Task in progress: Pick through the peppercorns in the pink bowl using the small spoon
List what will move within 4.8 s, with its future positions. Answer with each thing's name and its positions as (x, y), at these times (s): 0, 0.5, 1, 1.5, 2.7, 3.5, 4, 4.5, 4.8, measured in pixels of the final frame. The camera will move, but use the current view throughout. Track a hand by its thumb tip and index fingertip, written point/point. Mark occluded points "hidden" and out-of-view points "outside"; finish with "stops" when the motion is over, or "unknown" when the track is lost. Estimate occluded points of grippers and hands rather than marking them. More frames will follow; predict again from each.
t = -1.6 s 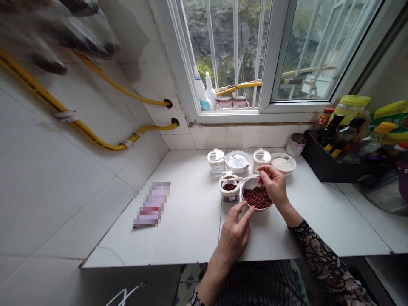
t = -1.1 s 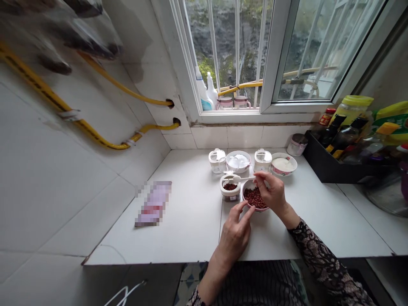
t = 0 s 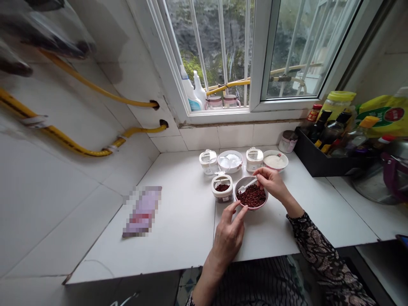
small white plastic spoon: (248, 185) (245, 177) (241, 176) (246, 191) (249, 187) (232, 181) (246, 181) (247, 188) (245, 190)
right hand: (255, 176)/(253, 176) (254, 169)/(253, 170) (253, 174)/(249, 173) (248, 182)/(244, 183) (253, 178)/(249, 181) (244, 180)/(239, 181) (254, 174)/(250, 176) (253, 181)/(249, 183) (251, 183)/(248, 185)

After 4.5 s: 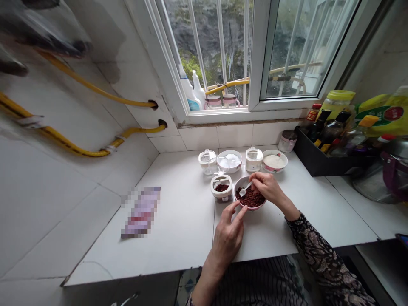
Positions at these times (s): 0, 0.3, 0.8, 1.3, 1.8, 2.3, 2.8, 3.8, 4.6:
small white plastic spoon: (247, 188) (245, 190) (246, 188) (237, 178) (248, 184) (246, 190) (249, 188) (231, 183) (246, 187)
right hand: (253, 181)/(249, 183) (251, 183)/(248, 185) (252, 180)/(251, 181) (248, 175)/(244, 176) (256, 177)/(251, 180) (253, 182)/(249, 185) (256, 180)/(253, 183) (243, 183)/(237, 184) (252, 182)/(248, 184)

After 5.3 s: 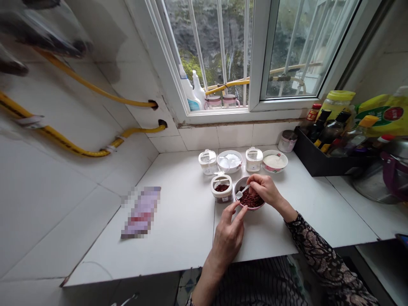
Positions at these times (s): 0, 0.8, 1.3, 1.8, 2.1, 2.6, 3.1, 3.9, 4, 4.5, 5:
small white plastic spoon: (244, 190) (249, 189) (249, 189) (247, 185) (231, 183) (252, 188) (249, 191) (248, 187) (246, 185) (231, 182) (245, 190)
right hand: (252, 184)/(248, 186) (257, 182)/(253, 184) (257, 183)/(253, 186) (255, 177)/(253, 178) (243, 182)/(237, 184) (258, 180)/(254, 184) (255, 184)/(251, 187) (257, 179)/(254, 180) (254, 177)/(252, 178) (243, 183)/(237, 185) (251, 184)/(248, 188)

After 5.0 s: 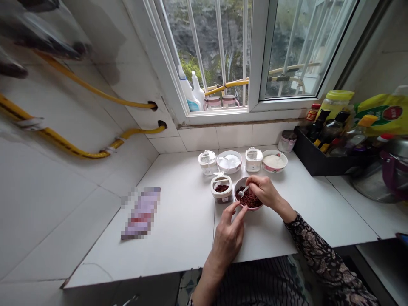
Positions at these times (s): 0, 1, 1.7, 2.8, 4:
small white plastic spoon: (245, 190) (240, 177) (247, 190) (245, 183) (246, 189)
right hand: (251, 184)/(248, 188) (250, 173)/(248, 174) (253, 183)/(250, 187) (254, 176)/(251, 177) (254, 183)/(249, 185)

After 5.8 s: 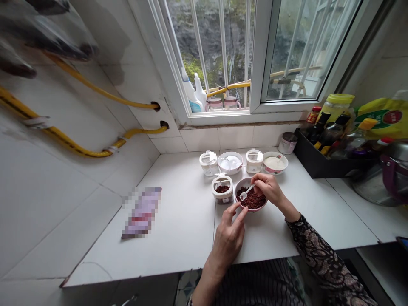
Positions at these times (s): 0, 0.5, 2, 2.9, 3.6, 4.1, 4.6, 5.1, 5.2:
small white plastic spoon: (248, 191) (248, 189) (250, 191) (250, 189) (236, 181) (246, 191) stops
right hand: (256, 184)/(252, 186) (256, 181)/(253, 183) (256, 185)/(252, 187) (258, 181)/(255, 182) (247, 180)/(243, 180) (252, 185)/(248, 188) (256, 182)/(253, 184) (252, 187)/(248, 190) (253, 185)/(250, 187)

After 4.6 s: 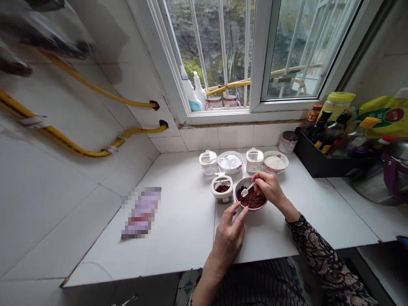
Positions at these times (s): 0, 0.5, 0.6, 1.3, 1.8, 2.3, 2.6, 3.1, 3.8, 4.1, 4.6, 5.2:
small white plastic spoon: (249, 188) (245, 193) (247, 191) (250, 188) (250, 187) (246, 182) (232, 181) (246, 189) (249, 186) (250, 186) (249, 183) (249, 181)
right hand: (256, 182)/(253, 183) (252, 187)/(248, 190) (253, 184)/(250, 187) (257, 182)/(253, 183) (257, 181)/(253, 183) (254, 174)/(252, 175) (243, 180)/(239, 182) (252, 183)/(248, 187) (257, 179)/(254, 180) (256, 181)/(253, 183) (256, 175)/(254, 177) (256, 177)/(251, 180)

